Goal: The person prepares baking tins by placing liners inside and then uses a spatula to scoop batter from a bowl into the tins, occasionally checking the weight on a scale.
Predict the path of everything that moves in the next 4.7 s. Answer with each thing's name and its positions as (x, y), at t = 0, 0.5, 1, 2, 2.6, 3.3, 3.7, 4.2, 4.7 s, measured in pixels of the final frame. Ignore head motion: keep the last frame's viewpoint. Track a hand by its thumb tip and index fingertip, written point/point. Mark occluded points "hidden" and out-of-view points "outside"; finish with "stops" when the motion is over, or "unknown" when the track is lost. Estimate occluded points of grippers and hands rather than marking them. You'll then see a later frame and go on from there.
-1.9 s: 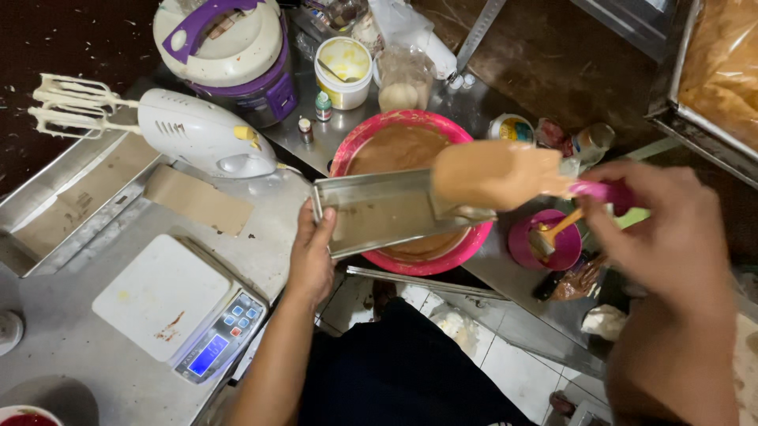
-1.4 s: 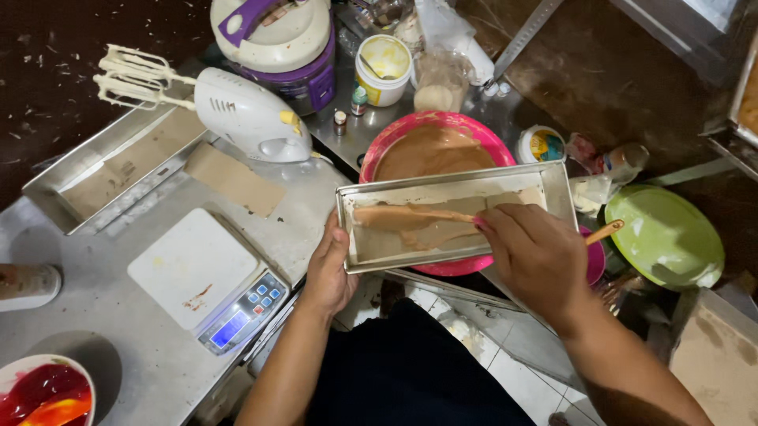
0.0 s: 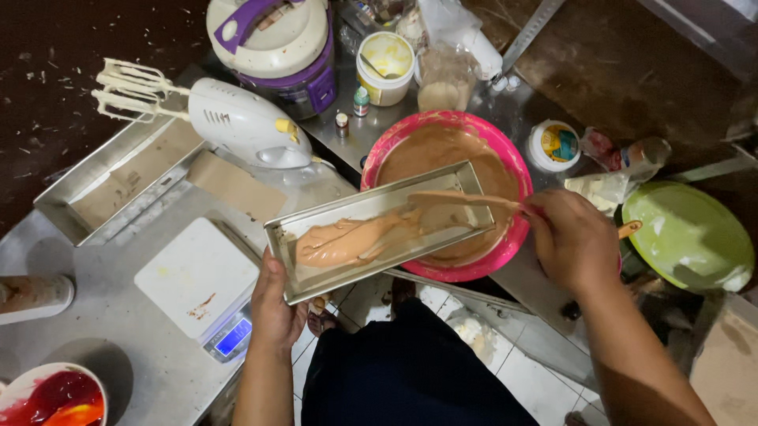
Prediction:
metal loaf tin with batter: (380, 232) (319, 257) (286, 244) (416, 229) (375, 241) (335, 250) (291, 242) (318, 224) (447, 225)
batter-coated spatula with pink handle: (500, 204) (505, 206) (459, 225) (482, 227) (501, 212) (527, 178) (445, 220) (546, 190) (489, 224)
left hand: (267, 259)/(282, 232) (227, 313)/(228, 276) (206, 326)/(195, 272) (319, 243)/(319, 219) (273, 271)/(276, 245) (254, 296)/(250, 265) (220, 321)/(186, 276) (256, 252)/(227, 215) (352, 233)/(354, 211)
right hand: (526, 208)/(523, 199) (520, 220)/(519, 226) (476, 227)/(472, 223) (512, 230)/(510, 223) (539, 212)/(536, 207) (550, 198)/(542, 187) (456, 221)/(450, 213) (573, 202)/(569, 196) (511, 238)/(507, 230)

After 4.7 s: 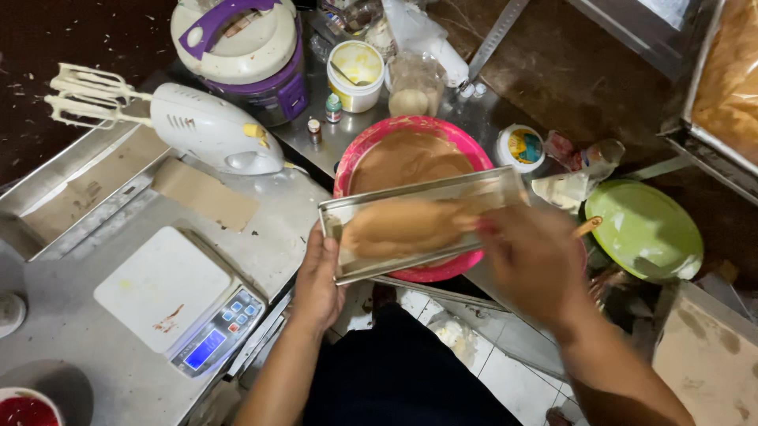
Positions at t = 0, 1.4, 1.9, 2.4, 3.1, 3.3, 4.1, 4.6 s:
metal loaf tin with batter: (423, 225) (316, 252) (264, 253) (275, 260) (366, 246) (346, 251) (346, 260) (344, 259)
batter-coated spatula with pink handle: (462, 221) (503, 184) (422, 224) (508, 195) (462, 230) (468, 216) (447, 224) (405, 236)
left hand: (329, 237)/(330, 214) (229, 306)/(226, 277) (180, 336)/(164, 302) (189, 295)/(173, 267) (268, 267)/(275, 245) (248, 282)/(252, 252) (250, 302)/(246, 266) (245, 306)/(250, 269)
right hand: (483, 234)/(478, 226) (522, 196)/(522, 187) (436, 225)/(425, 222) (538, 204)/(526, 197) (493, 227)/(486, 223) (528, 218)/(498, 213) (478, 216)/(468, 216) (437, 243)/(414, 239)

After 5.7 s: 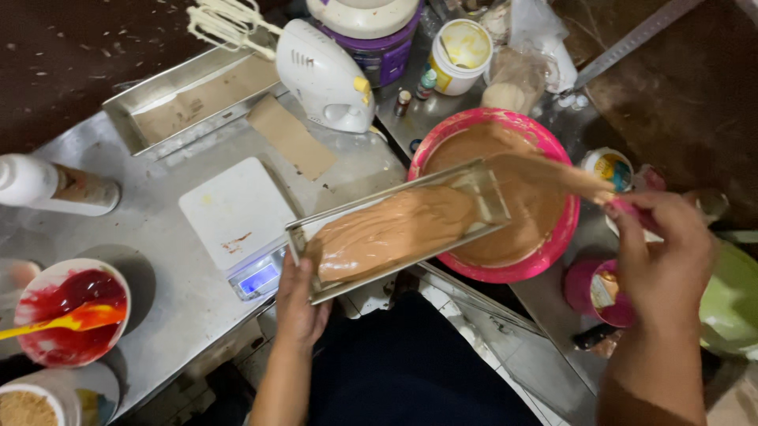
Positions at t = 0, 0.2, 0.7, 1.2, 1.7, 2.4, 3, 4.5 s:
metal loaf tin with batter: (398, 231) (370, 230) (351, 206) (392, 199) (489, 224) (391, 235) (365, 236) (230, 218)
batter-coated spatula with pink handle: (590, 189) (582, 186) (496, 221) (630, 211) (498, 234) (520, 210) (474, 207) (531, 224)
left hand: (307, 262)/(298, 238) (287, 271)/(270, 245) (275, 258)/(253, 227) (334, 224)/(301, 194) (387, 224)/(386, 201) (305, 259)/(293, 225) (276, 272)/(266, 241) (114, 305)/(101, 287)
right hand: (616, 203)/(619, 202) (605, 208)/(605, 203) (512, 228)/(512, 224) (657, 228)/(653, 224) (524, 238)/(524, 230) (561, 216)/(550, 212) (507, 209)/(506, 206) (553, 238)/(558, 236)

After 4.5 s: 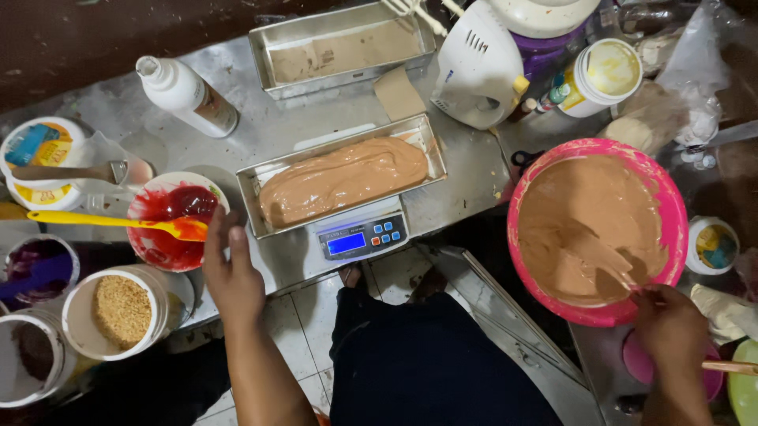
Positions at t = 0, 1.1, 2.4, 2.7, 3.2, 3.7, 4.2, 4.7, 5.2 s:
batter-coated spatula with pink handle: (616, 271) (604, 268) (613, 272) (612, 273) (609, 272) (609, 275) (613, 275) (647, 251) (642, 254)
left hand: (234, 230)/(220, 208) (295, 251)/(266, 217) (254, 240)/(244, 230) (251, 243)/(247, 237) (245, 232)/(258, 226) (244, 224)/(263, 217) (244, 212)/(256, 203) (258, 214)/(261, 193) (246, 216)/(253, 206)
right hand: (638, 294)/(643, 293) (626, 284)/(628, 287) (640, 288)/(642, 287) (634, 290)/(638, 290) (632, 289)/(632, 287) (631, 292)/(633, 286) (637, 294)/(636, 289) (667, 278)/(668, 277) (661, 279)/(664, 280)

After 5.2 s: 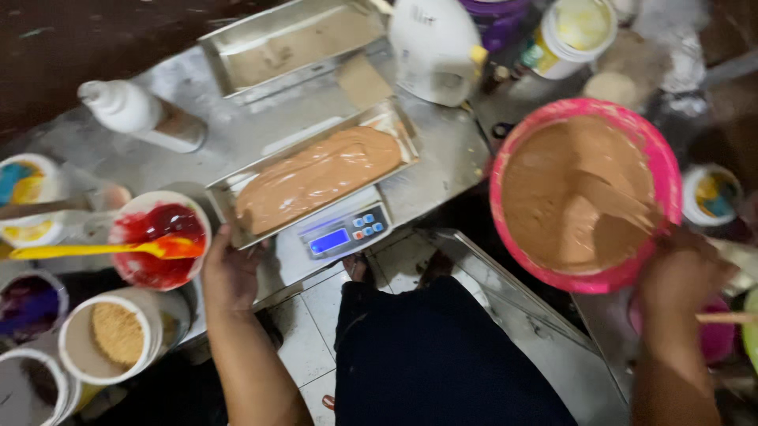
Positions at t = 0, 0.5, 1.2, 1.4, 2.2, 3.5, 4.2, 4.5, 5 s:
metal loaf tin with batter: (314, 174) (321, 171) (322, 173) (319, 174) (380, 204) (470, 218) (477, 209) (443, 191) (452, 194)
batter-coated spatula with pink handle: (642, 218) (638, 231) (631, 229) (627, 230) (559, 246) (622, 233) (656, 242) (640, 256) (631, 325)
left hand: (227, 225)/(235, 215) (222, 248)/(230, 235) (227, 226)/(241, 209) (241, 223)/(241, 212) (294, 258)/(298, 240) (387, 244)/(383, 217) (412, 246)/(404, 221) (376, 238)/(356, 236) (379, 239)/(372, 211)
right hand: (663, 241)/(667, 243) (657, 254)/(659, 247) (644, 245)/(652, 241) (645, 248)/(650, 240) (567, 258)/(566, 256) (641, 255)/(651, 252) (680, 261)/(680, 252) (661, 290)/(655, 282) (660, 383)/(643, 333)

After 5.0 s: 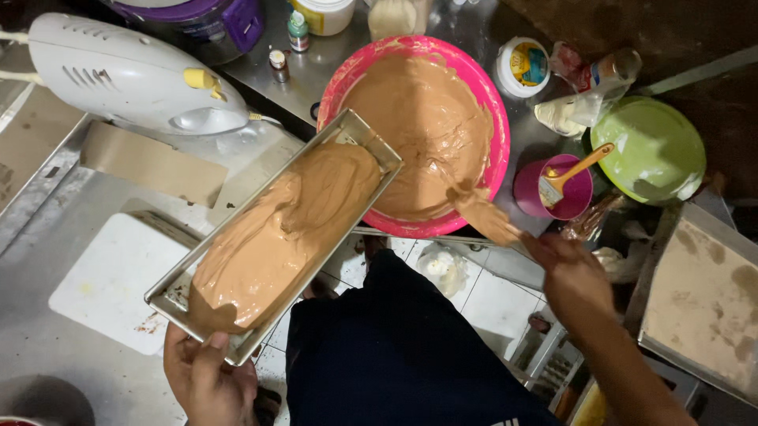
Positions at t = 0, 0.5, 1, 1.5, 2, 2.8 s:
metal loaf tin with batter: (278, 237) (298, 225) (188, 297) (138, 276) (128, 285) (123, 287)
batter-coated spatula with pink handle: (512, 233) (494, 222) (549, 206) (478, 170) (430, 174) (357, 199)
left hand: (226, 338)/(207, 308) (233, 326)/(211, 289) (128, 421)/(120, 389) (87, 390)/(89, 379) outside/(109, 386) (64, 412)/(80, 368)
right hand: (554, 270)/(524, 235) (507, 234)/(504, 240) (566, 233)/(566, 223) (508, 188)/(501, 170) (455, 184)/(457, 173) (383, 204)/(379, 194)

